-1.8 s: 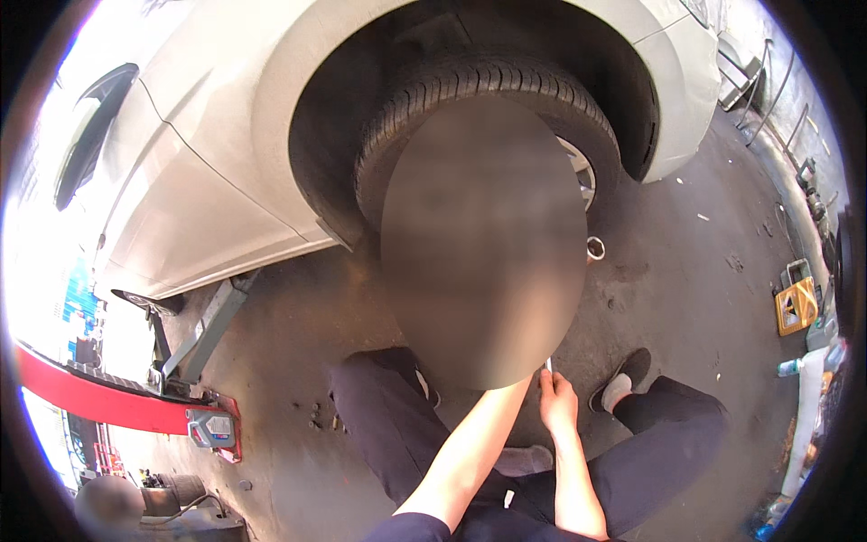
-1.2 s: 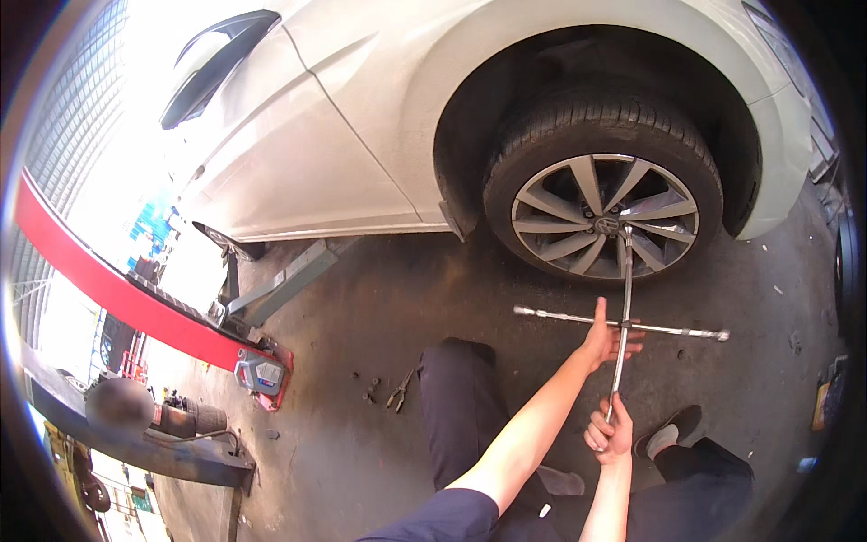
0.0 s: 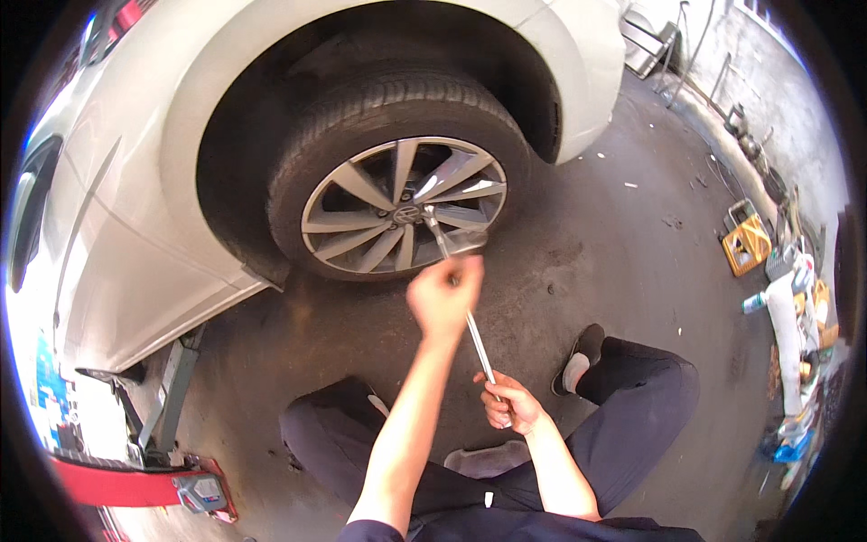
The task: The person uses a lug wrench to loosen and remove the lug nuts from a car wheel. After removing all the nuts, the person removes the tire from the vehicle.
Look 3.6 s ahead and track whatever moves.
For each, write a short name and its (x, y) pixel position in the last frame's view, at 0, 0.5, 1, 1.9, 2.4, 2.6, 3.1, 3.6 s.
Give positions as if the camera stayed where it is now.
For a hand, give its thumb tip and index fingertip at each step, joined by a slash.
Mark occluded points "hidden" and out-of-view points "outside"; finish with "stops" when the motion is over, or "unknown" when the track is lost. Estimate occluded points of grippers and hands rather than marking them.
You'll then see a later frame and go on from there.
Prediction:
chrome cross lug wrench: (461, 291) (420, 308) (443, 308) (439, 315) (434, 308) (442, 309) (479, 345) (479, 369)
left hand: (468, 266)/(456, 278) (459, 366)/(460, 378) (454, 405)/(439, 406) (477, 284)/(466, 282) (475, 371)/(480, 393) (476, 384)/(473, 402) (422, 382)/(416, 406) (415, 217)/(416, 225)
right hand: (487, 385)/(474, 383) (454, 396)/(451, 399) (459, 394)/(461, 397) (451, 390)/(451, 400) (445, 397)/(449, 403) (452, 397)/(452, 405) (472, 408)/(478, 415) (477, 427)/(484, 433)

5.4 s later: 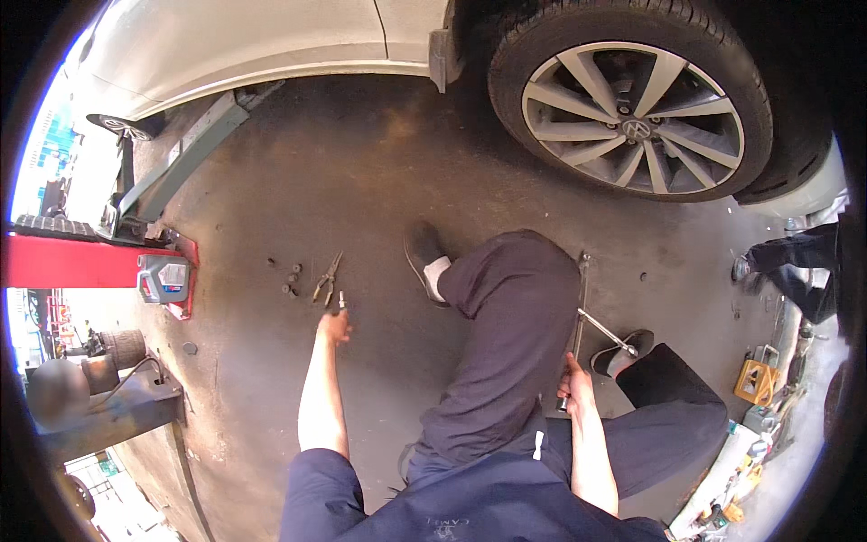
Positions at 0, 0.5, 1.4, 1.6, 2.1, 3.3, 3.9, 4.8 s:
chrome cross lug wrench: (580, 312) (596, 295) (592, 243) (594, 241) (596, 236) (570, 229) stops
left hand: (346, 312)/(347, 324) (353, 192)/(356, 192) (555, 235)/(520, 222) (564, 230)/(536, 212) (603, 221)/(602, 203) (590, 228)/(573, 197) (571, 225)/(565, 234) (547, 258)/(536, 273)
right hand: (571, 353)/(570, 369) (573, 352)/(559, 368) (568, 310)/(550, 325) (566, 309)/(550, 332) (554, 306)/(536, 331) (536, 293)/(529, 308) (541, 306)/(530, 296) (534, 318)/(533, 332)

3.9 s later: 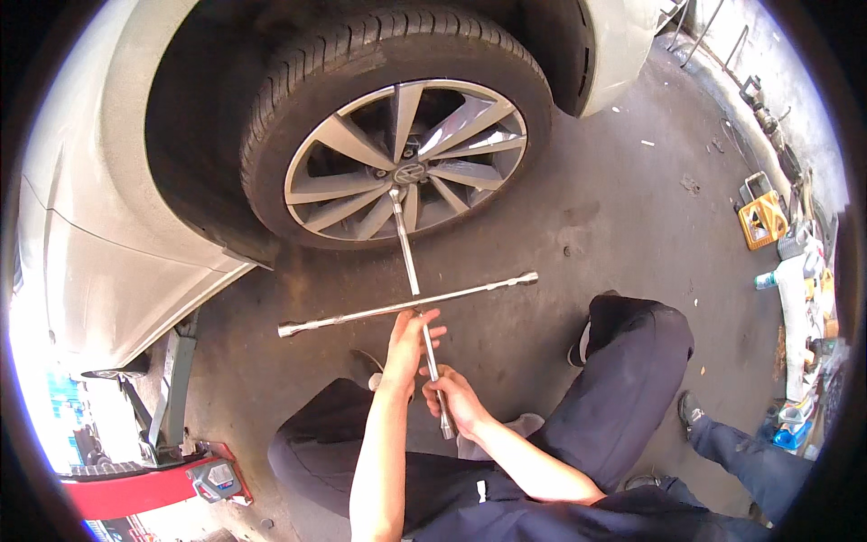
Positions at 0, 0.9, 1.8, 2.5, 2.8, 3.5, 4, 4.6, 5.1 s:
chrome cross lug wrench: (417, 302) (424, 302) (418, 304) (427, 302) (431, 303) (440, 310) (491, 338) (497, 349) (506, 342)
left hand: (406, 306)/(422, 306) (424, 335)/(429, 348) (456, 387)/(452, 392) (446, 330)/(430, 325) (414, 302)/(404, 305) (444, 367)/(439, 387) (368, 268)/(373, 274) (394, 217)/(395, 234) (331, 425)/(338, 434)
right hand: (434, 381)/(424, 376) (438, 391)/(448, 400) (435, 391)/(436, 394) (438, 388)/(449, 390) (442, 388)/(452, 389) (436, 384)/(443, 385) (493, 390)/(501, 395) (496, 393)/(504, 400) (510, 387)/(524, 396)

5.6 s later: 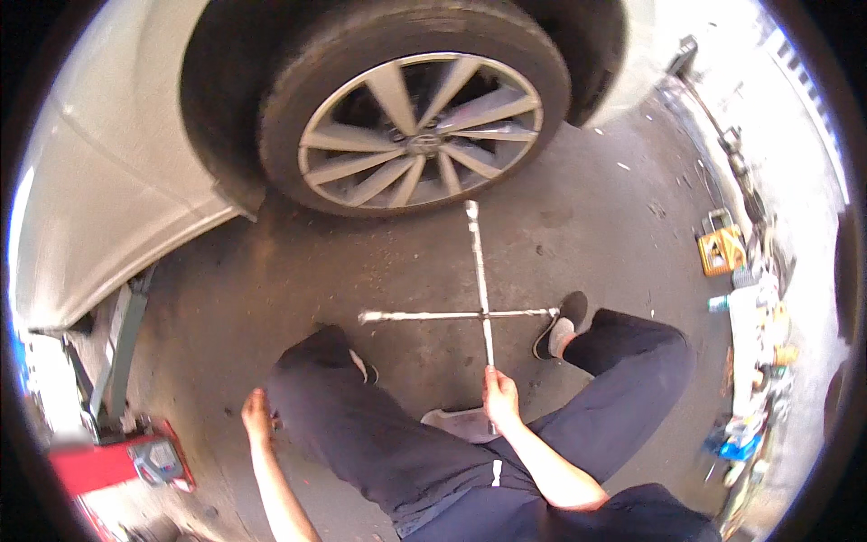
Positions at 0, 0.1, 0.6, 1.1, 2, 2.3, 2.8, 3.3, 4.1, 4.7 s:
chrome cross lug wrench: (485, 314) (480, 312) (443, 274) (440, 273) (441, 270) (441, 260) (425, 264) stops
left hand: (262, 390)/(267, 390) (232, 358)/(235, 350) (400, 301)/(380, 294) (396, 292)/(375, 286) (430, 243)/(414, 243) (398, 298)/(375, 284) (420, 343)/(431, 344) (446, 299)/(420, 288) (414, 346)/(407, 368) (447, 265)/(415, 241)
right hand: (491, 367)/(488, 385) (485, 368)/(482, 386) (462, 336)/(465, 359) (455, 334)/(455, 359) (460, 322)/(469, 358) (457, 331)/(468, 356) (433, 339)/(435, 347) (436, 383)/(448, 404) (431, 382)/(440, 401) (444, 372)/(459, 395)

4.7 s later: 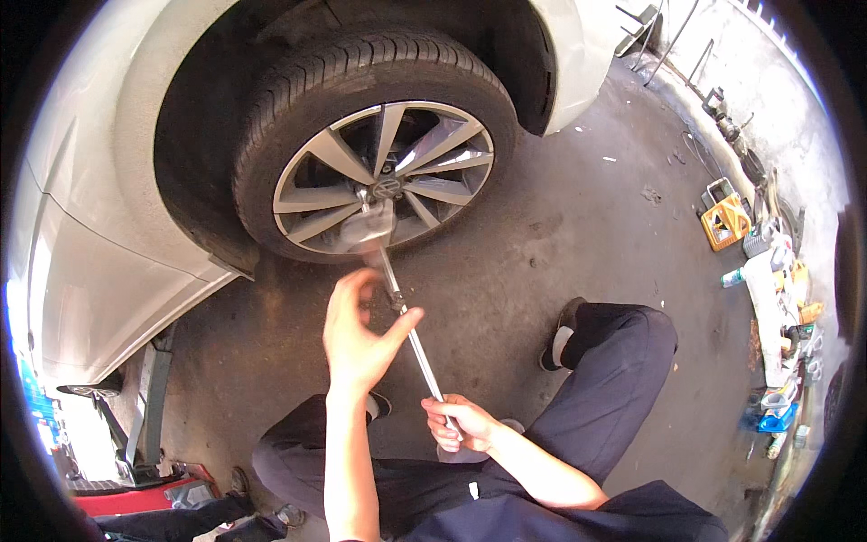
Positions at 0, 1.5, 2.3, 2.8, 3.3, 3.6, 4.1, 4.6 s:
chrome cross lug wrench: (398, 304) (411, 300) (444, 323) (457, 346) (495, 343) (490, 342) (470, 323) (437, 301)
silver lug bolt: hidden hidden hidden (291, 303) (317, 439) (316, 441) hidden hidden
left hand: (404, 305)/(373, 287) (373, 426)/(362, 438) (390, 198)/(396, 212) (305, 304)/(298, 315) (319, 440)/(318, 444) (309, 457)/(305, 459) (292, 444)/(294, 441) (240, 444)/(241, 434)
right hand: (428, 399)/(445, 419) (417, 343)/(435, 361) (448, 369)/(462, 385) (470, 385)/(484, 400) (504, 378)/(516, 387) (497, 379)/(510, 388) (481, 353)/(485, 381) (450, 326)/(454, 358)

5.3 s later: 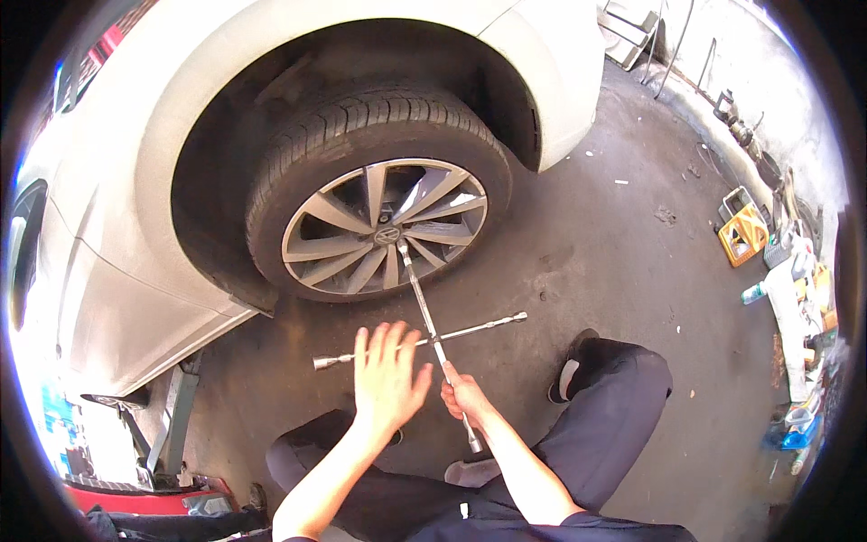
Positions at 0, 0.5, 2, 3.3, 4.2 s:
left hand: (424, 367)/(411, 335) (410, 361)/(389, 349) (450, 338)/(423, 340) (490, 329)/(470, 302) (445, 393)/(448, 405)
right hand: (448, 361)/(453, 391) (455, 356)/(462, 385) (452, 406)/(463, 423) (436, 414)/(449, 418) (426, 411)/(436, 410)

